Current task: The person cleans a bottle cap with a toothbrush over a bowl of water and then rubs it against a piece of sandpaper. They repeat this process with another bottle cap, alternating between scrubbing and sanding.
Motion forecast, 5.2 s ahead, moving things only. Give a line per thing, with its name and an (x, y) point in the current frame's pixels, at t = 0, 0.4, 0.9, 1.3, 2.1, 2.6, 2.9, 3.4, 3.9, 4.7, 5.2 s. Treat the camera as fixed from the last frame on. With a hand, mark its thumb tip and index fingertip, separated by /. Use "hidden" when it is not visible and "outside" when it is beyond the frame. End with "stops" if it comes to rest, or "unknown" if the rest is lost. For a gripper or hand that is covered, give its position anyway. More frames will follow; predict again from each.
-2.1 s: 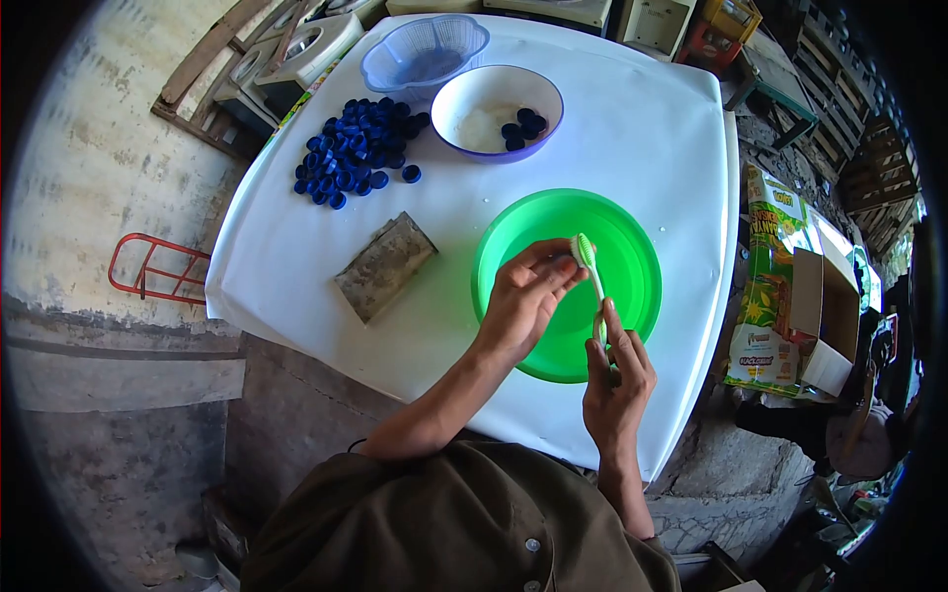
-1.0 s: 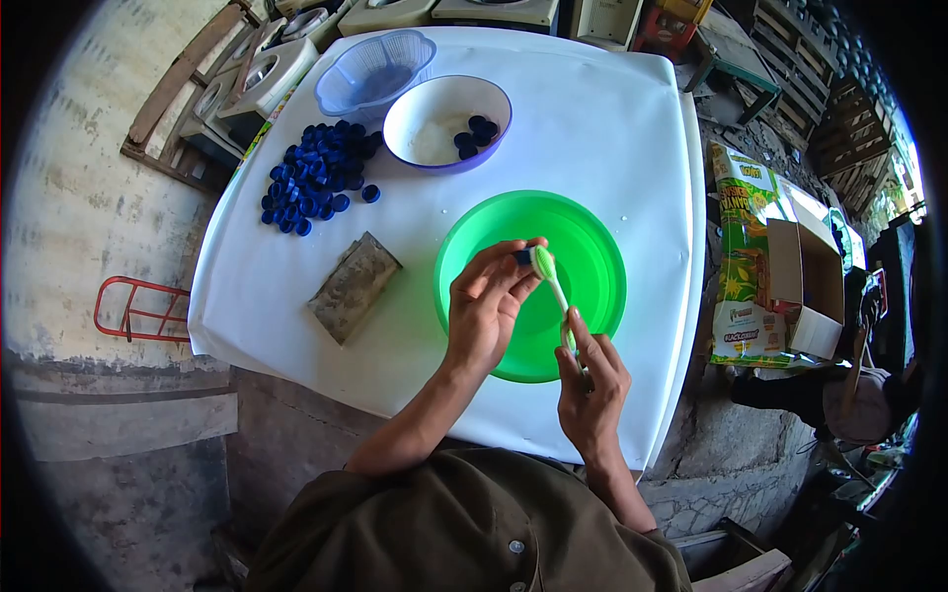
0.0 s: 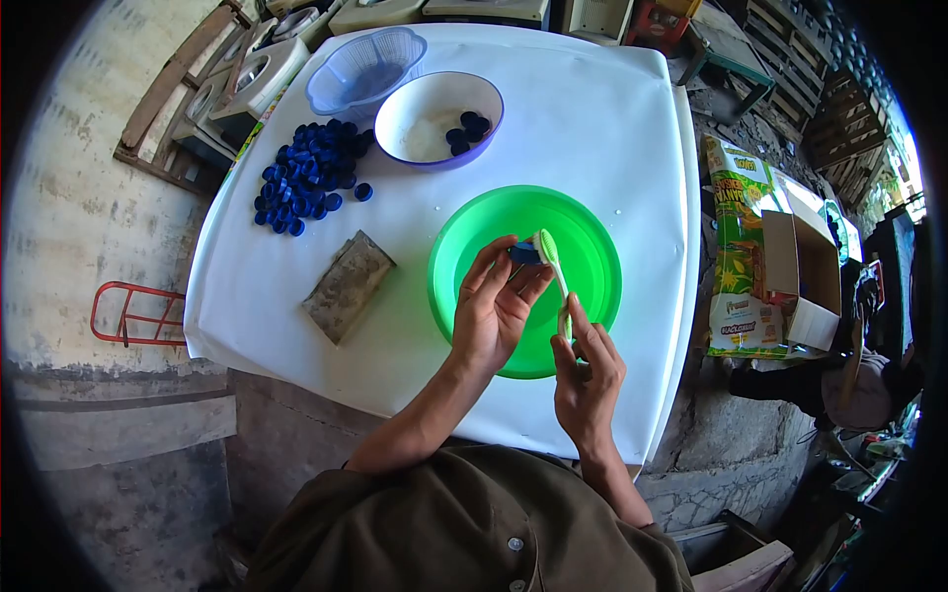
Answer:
green and white toothbrush: (561, 284) (552, 285) (552, 284) (548, 285) (545, 295) (548, 269) (548, 265) (543, 278) (536, 300) (559, 303) (554, 296)
blue bottle cap: (523, 253) (516, 254) (516, 251) (521, 257) (502, 244) (501, 245) (501, 241) (503, 249) (516, 252) (516, 276) (509, 265)
left hand: (499, 260)/(510, 238) (497, 259)/(505, 240) (499, 260)/(511, 234) (505, 264)/(517, 241) (478, 255)/(494, 230) (477, 252)/(496, 229) (471, 247)/(489, 226) (486, 252)/(504, 228) (486, 254)/(516, 227) (492, 270)/(528, 243) (485, 255)/(527, 236)
right hand: (555, 344)/(567, 297) (550, 345)/(560, 298) (550, 342)/(560, 296) (547, 347)/(554, 299) (547, 351)/(554, 303) (544, 331)/(548, 279) (539, 329)/(545, 276) (543, 332)/(548, 283) (538, 360)/(542, 310) (555, 364)/(565, 313) (549, 360)/(562, 308)

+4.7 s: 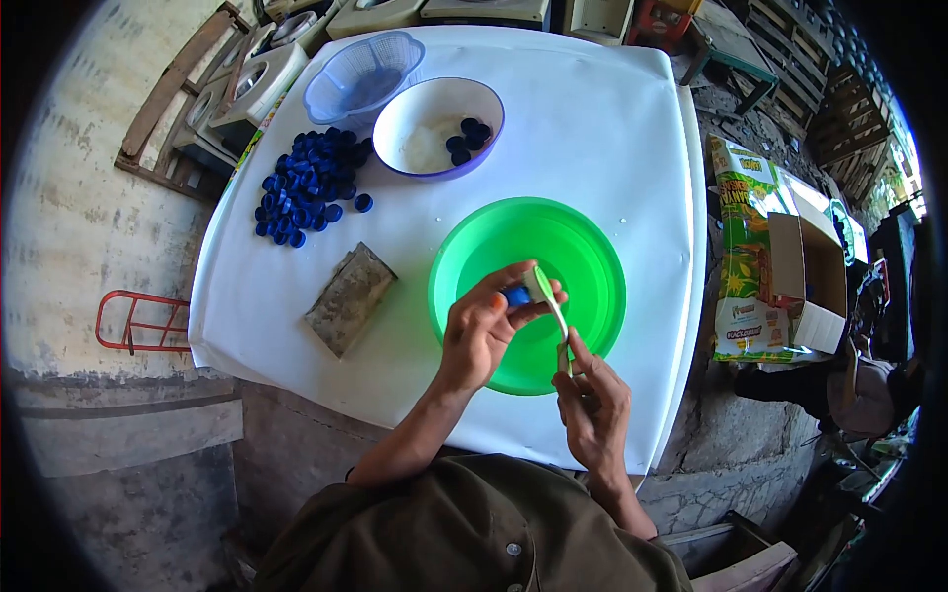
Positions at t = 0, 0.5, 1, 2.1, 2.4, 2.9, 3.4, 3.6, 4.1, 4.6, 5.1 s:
green and white toothbrush: (561, 321) (556, 314) (555, 325) (582, 309) (598, 311) (578, 304) (567, 315) (569, 312) (583, 323) (571, 332) (619, 318)
blue bottle cap: (517, 296) (511, 284) (489, 269) (521, 279) (526, 277) (523, 274) (521, 266) (535, 277) (531, 280) (531, 285) (514, 292)
left hand: (493, 292)/(530, 261) (486, 275)/(529, 253) (462, 260)/(506, 254) (523, 293)/(525, 264) (517, 287)/(536, 258) (529, 294)/(530, 255) (529, 291)/(531, 242) (542, 296)/(542, 248) (538, 302)/(543, 254) (536, 309)/(540, 268) (522, 306)/(513, 276)
right hand: (557, 382)/(568, 331) (552, 377)/(564, 326) (560, 380)/(567, 332) (604, 341)/(602, 320) (619, 349)/(621, 326) (593, 350)/(592, 308) (586, 357)/(583, 317) (583, 354)/(581, 316) (592, 366)/(596, 325) (583, 373)/(583, 337) (627, 374)/(634, 334)

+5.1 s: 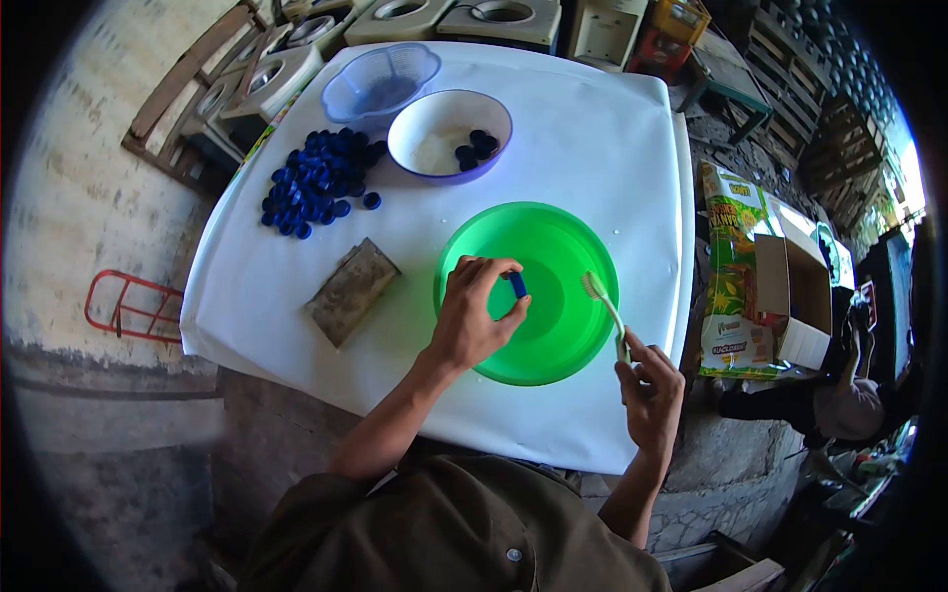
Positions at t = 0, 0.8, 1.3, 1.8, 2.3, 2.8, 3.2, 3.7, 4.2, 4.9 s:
green and white toothbrush: (613, 314) (616, 327) (656, 317) (587, 342) (543, 351) (537, 334) (529, 327) (532, 329) (524, 323) (516, 319)
blue bottle cap: (517, 284) (512, 249) (524, 263) (457, 131) (407, 216) (369, 290) (371, 286) (371, 303) (365, 309) (355, 318)
left hand: (524, 298)/(517, 269) (517, 267)/(510, 227) (512, 278)/(510, 243) (455, 135)/(439, 121) (491, 128)/(486, 117) (354, 294)/(363, 274) (356, 290)/(361, 270) (349, 313)/(360, 294) (388, 284)/(402, 250) (341, 323)/(343, 303)
right hand: (620, 367)/(627, 328) (620, 378)/(628, 344) (624, 368)/(653, 336) (567, 392)/(588, 364) (519, 399)/(545, 367) (511, 378)/(536, 353) (507, 372)/(529, 344) (509, 376)/(533, 348) (503, 372)/(524, 345) (497, 365)/(518, 338)

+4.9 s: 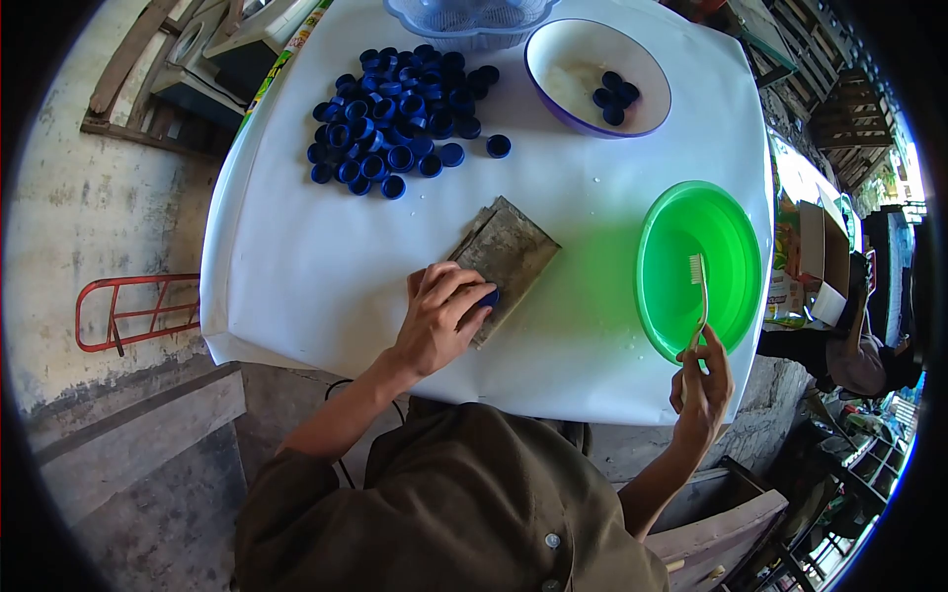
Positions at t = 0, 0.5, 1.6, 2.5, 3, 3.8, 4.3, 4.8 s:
green and white toothbrush: (704, 306) (707, 310) (706, 311) (706, 316) (723, 319) (754, 326) (756, 299) (780, 285)
blue bottle cap: (487, 297) (505, 226) (479, 270) (633, 93) (629, 112) stops
blue bottle cap: (499, 147) (499, 147) (499, 147) (499, 147) (499, 147) (502, 196) (503, 287) (595, 341)
folded gray sandpaper: (498, 269) (498, 269) (498, 269) (498, 269) (498, 269) (498, 269) (496, 262) (568, 315)
left hand: (484, 311)/(490, 288) (503, 246)/(511, 215) (479, 285)/(487, 252) (630, 97)/(630, 80) (500, 142)/(487, 128) (517, 212)/(506, 185) (521, 281)/(515, 276) (599, 348)/(603, 338)
right hand: (690, 353)/(703, 324) (691, 357)/(705, 328) (691, 357)/(704, 327) (689, 365)/(698, 338) (705, 363)/(715, 340) (736, 370)/(747, 346) (750, 339)/(753, 314) (743, 306)/(756, 288)

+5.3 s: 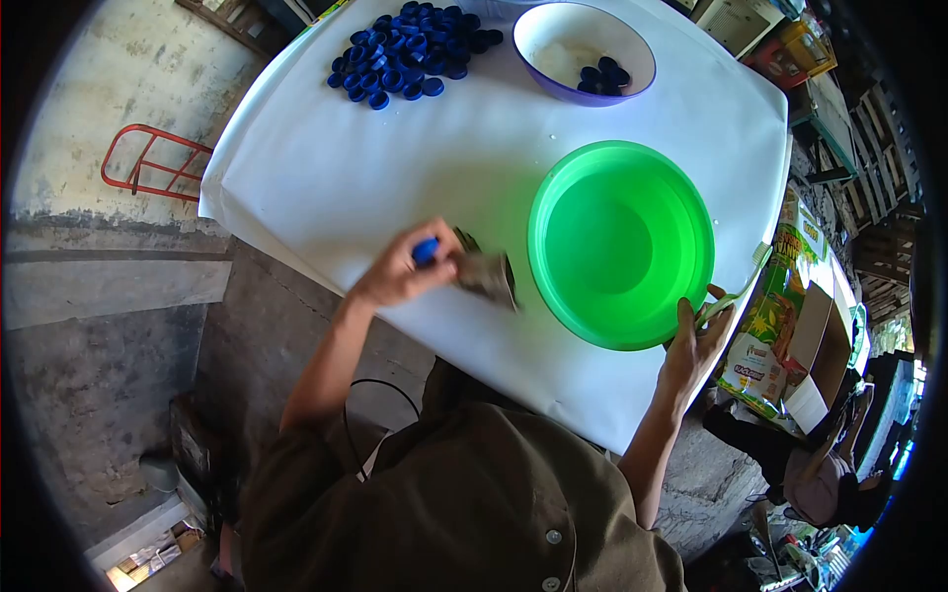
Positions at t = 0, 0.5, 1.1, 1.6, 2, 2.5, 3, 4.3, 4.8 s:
green and white toothbrush: (742, 290) (743, 290) (719, 288) (705, 299) (709, 299) (693, 271) (669, 245) (667, 252) (671, 256)
blue bottle cap: (425, 252) (444, 190) (519, 196) (608, 248) (617, 241) (603, 234) (614, 219) (628, 204) (642, 205)
folded gray sandpaper: (477, 271) (448, 164) (452, 174) stops
left hand: (453, 269)/(437, 259) (453, 188)/(451, 180) (556, 208)/(553, 182) (604, 258)/(621, 237) (619, 262)/(635, 240) (604, 248)/(608, 227) (619, 231)/(628, 206) (638, 172)/(647, 203) (654, 185)/(661, 200)
right hand: (687, 305)/(707, 288) (688, 299)/(710, 285) (701, 334)/(713, 313) (693, 345)/(705, 320) (694, 343)/(706, 321) (699, 316)/(702, 284) (678, 278)/(676, 259) (664, 304)/(682, 258) (662, 307)/(684, 263)

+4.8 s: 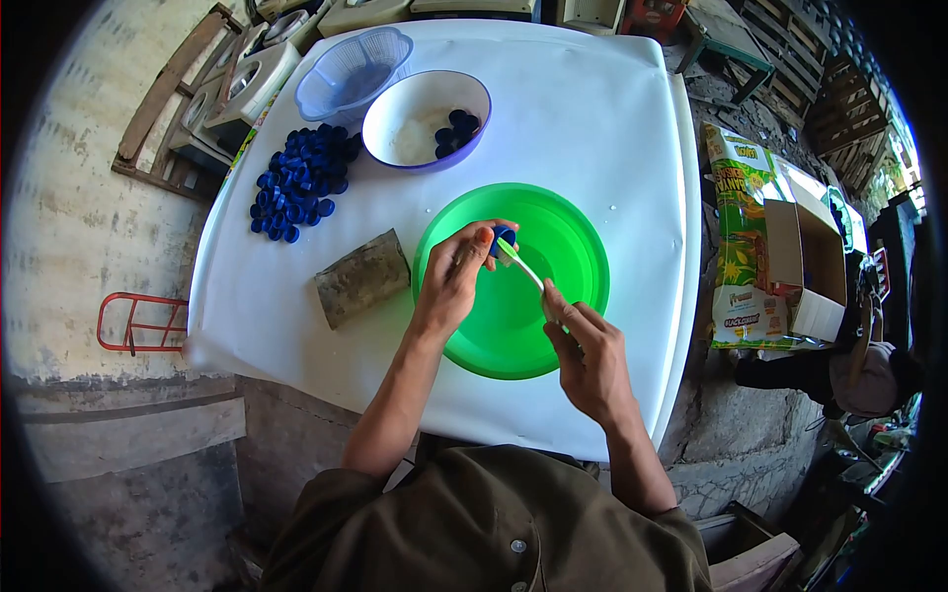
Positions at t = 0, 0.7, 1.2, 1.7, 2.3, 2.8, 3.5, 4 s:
green and white toothbrush: (535, 278) (538, 277) (545, 276) (542, 283) (535, 294) (542, 291) (552, 289) (572, 278)
blue bottle cap: (502, 241) (501, 234) (500, 245) (495, 250) (488, 254) (493, 260) (502, 261) (529, 234)
left hand: (485, 226)/(512, 230) (479, 223)/(504, 212) (483, 227)/(509, 228) (473, 243)/(496, 227) (473, 248)/(492, 239) (477, 255)/(501, 239) (487, 244)/(512, 243) (526, 238)/(540, 222)
right hand: (551, 325)/(546, 280) (557, 323)/(552, 276) (574, 307)/(559, 274) (560, 321)/(554, 281) (557, 324)/(546, 290) (566, 316)/(559, 287) (578, 317)/(571, 287) (589, 314)/(584, 285)

